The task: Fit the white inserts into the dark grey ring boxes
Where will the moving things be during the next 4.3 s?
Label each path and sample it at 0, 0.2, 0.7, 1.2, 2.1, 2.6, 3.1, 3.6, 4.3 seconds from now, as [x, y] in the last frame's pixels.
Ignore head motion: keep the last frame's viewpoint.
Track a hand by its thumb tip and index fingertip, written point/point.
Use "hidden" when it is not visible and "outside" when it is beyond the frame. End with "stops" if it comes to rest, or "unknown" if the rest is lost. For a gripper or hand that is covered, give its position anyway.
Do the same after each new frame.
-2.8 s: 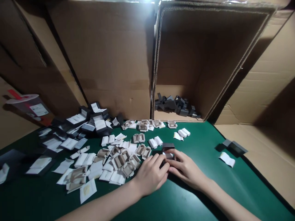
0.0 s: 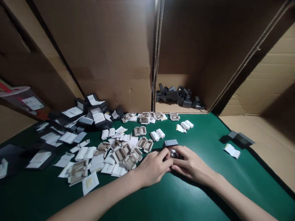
dark grey ring box: [171, 150] [171, 149] [171, 150] [172, 149] [172, 146] [172, 151] [170, 145] [170, 143] [172, 144]
white ring cushion insert: [187, 125] [187, 125] [187, 125] [187, 125] [187, 125] [188, 124] [189, 123] [188, 127] [175, 148]
left hand: [168, 169]/[169, 165] [168, 169]/[169, 166] [165, 168]/[169, 165] [168, 167]/[169, 164] [169, 164]/[171, 163] [169, 163]/[172, 163] [167, 157]/[171, 156] [166, 153]/[170, 152] [166, 156]/[169, 157]
right hand: [174, 167]/[169, 165] [174, 167]/[168, 164] [174, 167]/[170, 165] [175, 167]/[170, 164] [179, 162]/[173, 157] [191, 127]/[189, 122] [189, 129]/[191, 127] [191, 135]/[192, 129] [181, 154]/[177, 151]

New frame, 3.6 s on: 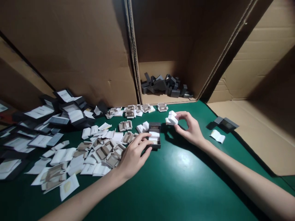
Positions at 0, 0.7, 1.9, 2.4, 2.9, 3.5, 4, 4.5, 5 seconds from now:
dark grey ring box: [154, 136] [156, 137] [158, 137] [158, 139] [158, 139] [160, 139] stops
white ring cushion insert: [172, 118] [158, 141] [158, 142] [157, 144] [154, 146] [156, 145] [155, 144] stops
left hand: [150, 147]/[155, 146] [151, 150]/[153, 151] [149, 148]/[153, 146] [150, 148]/[153, 139] [155, 150]/[155, 142] [156, 147]/[157, 145] [156, 146]/[158, 148] [155, 145]/[156, 150] [159, 150]/[159, 147]
right hand: [176, 126]/[177, 119] [166, 147]/[161, 144] [161, 150]/[159, 140] [166, 145]/[157, 142] [165, 147]/[159, 144] [164, 145]/[161, 145] [164, 144]/[161, 144] [163, 145]/[163, 146] [164, 147]/[165, 148]

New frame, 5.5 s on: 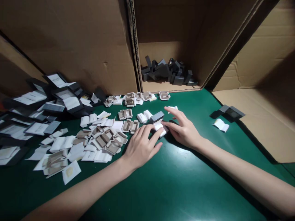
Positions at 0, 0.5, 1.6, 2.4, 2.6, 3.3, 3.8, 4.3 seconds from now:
left hand: [159, 141]/[163, 131] [159, 143]/[165, 137] [161, 144]/[160, 136] [156, 141]/[161, 137] [150, 131]/[155, 131] [118, 130]/[126, 121] [119, 129]/[121, 128] [117, 133]/[120, 131]
right hand: [170, 127]/[162, 124] [171, 130]/[163, 131] [168, 131]/[163, 130] [169, 133]/[161, 133] [170, 134]/[162, 134] stops

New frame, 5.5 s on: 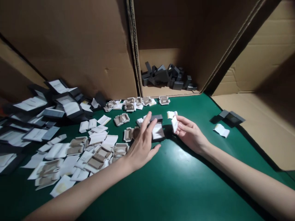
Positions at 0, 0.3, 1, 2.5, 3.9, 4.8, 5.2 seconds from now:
dark grey ring box: [157, 128] [158, 126] [154, 123] [166, 131] [170, 136] [171, 140] [171, 142]
white ring cushion insert: [158, 132] [159, 129] [157, 125] [164, 138] [171, 140] [173, 145] [173, 146]
flat white lid insert: [175, 124] [176, 125] [173, 126] [167, 128] [168, 131] [169, 134] [168, 135]
left hand: [158, 142]/[160, 121] [157, 139]/[158, 119] [154, 141]/[162, 128] [162, 145]/[166, 140] [165, 149]/[174, 143] [168, 154]/[173, 144] [169, 155]/[171, 145]
right hand: [177, 125]/[174, 119] [178, 125]/[176, 124] [176, 124]/[172, 118] [176, 132]/[174, 127] [173, 131]/[171, 126] [170, 134]/[168, 126] [170, 135]/[167, 128]

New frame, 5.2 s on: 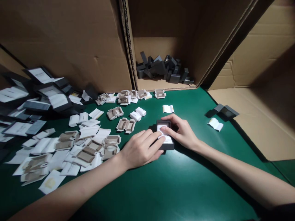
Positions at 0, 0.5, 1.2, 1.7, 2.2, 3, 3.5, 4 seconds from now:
dark grey ring box: [165, 136] [164, 136] [164, 135] [165, 136] [165, 134] [162, 131] [163, 134] [153, 125]
white ring cushion insert: [167, 139] [166, 140] [167, 139] [167, 139] [167, 138] [165, 136] [163, 137] [156, 129]
flat white lid insert: [162, 129] [161, 129] [160, 128] [161, 129] [162, 128] [160, 126] [158, 127] [153, 122]
left hand: [162, 149]/[165, 139] [158, 148]/[163, 139] [161, 146]/[165, 139] [159, 145]/[165, 138] [158, 142]/[165, 136] [156, 141]/[163, 135] [163, 149]/[161, 131] [154, 139]/[154, 111]
right hand: [163, 129]/[162, 121] [163, 130]/[159, 120] [165, 129]/[164, 119] [166, 128]/[165, 129] [168, 126]/[164, 126] [168, 127]/[173, 132] [164, 129]/[162, 127] [172, 114]/[163, 115]

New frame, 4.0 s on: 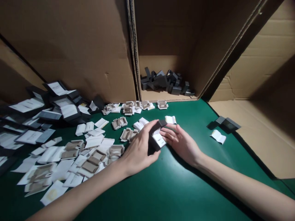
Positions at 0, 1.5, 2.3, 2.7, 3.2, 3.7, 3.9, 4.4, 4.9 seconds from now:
dark grey ring box: [157, 136] [165, 141] [169, 146] [170, 147] [170, 150] [171, 152] [171, 150] [171, 151] [167, 153]
white ring cushion insert: [160, 141] [165, 144] [169, 149] [170, 151] [171, 152] [172, 155] [172, 152] [171, 154] [168, 155]
flat white lid insert: [157, 133] [176, 125] [166, 139] [167, 140] [169, 141] [170, 143] [168, 140] [168, 144] [163, 144]
left hand: [158, 150]/[158, 123] [163, 156]/[162, 139] [165, 160]/[164, 148] [166, 162]/[165, 149] [172, 167]/[169, 143] [171, 167]/[170, 145] [170, 164]/[168, 143] [171, 166]/[167, 141] [159, 142]/[160, 132]
right hand: [176, 126]/[167, 126] [178, 128]/[177, 122] [173, 140]/[170, 139] [171, 140]/[169, 137] [173, 138]/[173, 138] [174, 141]/[174, 140] [172, 144]/[171, 142] [172, 141]/[170, 142] [172, 145]/[163, 144]

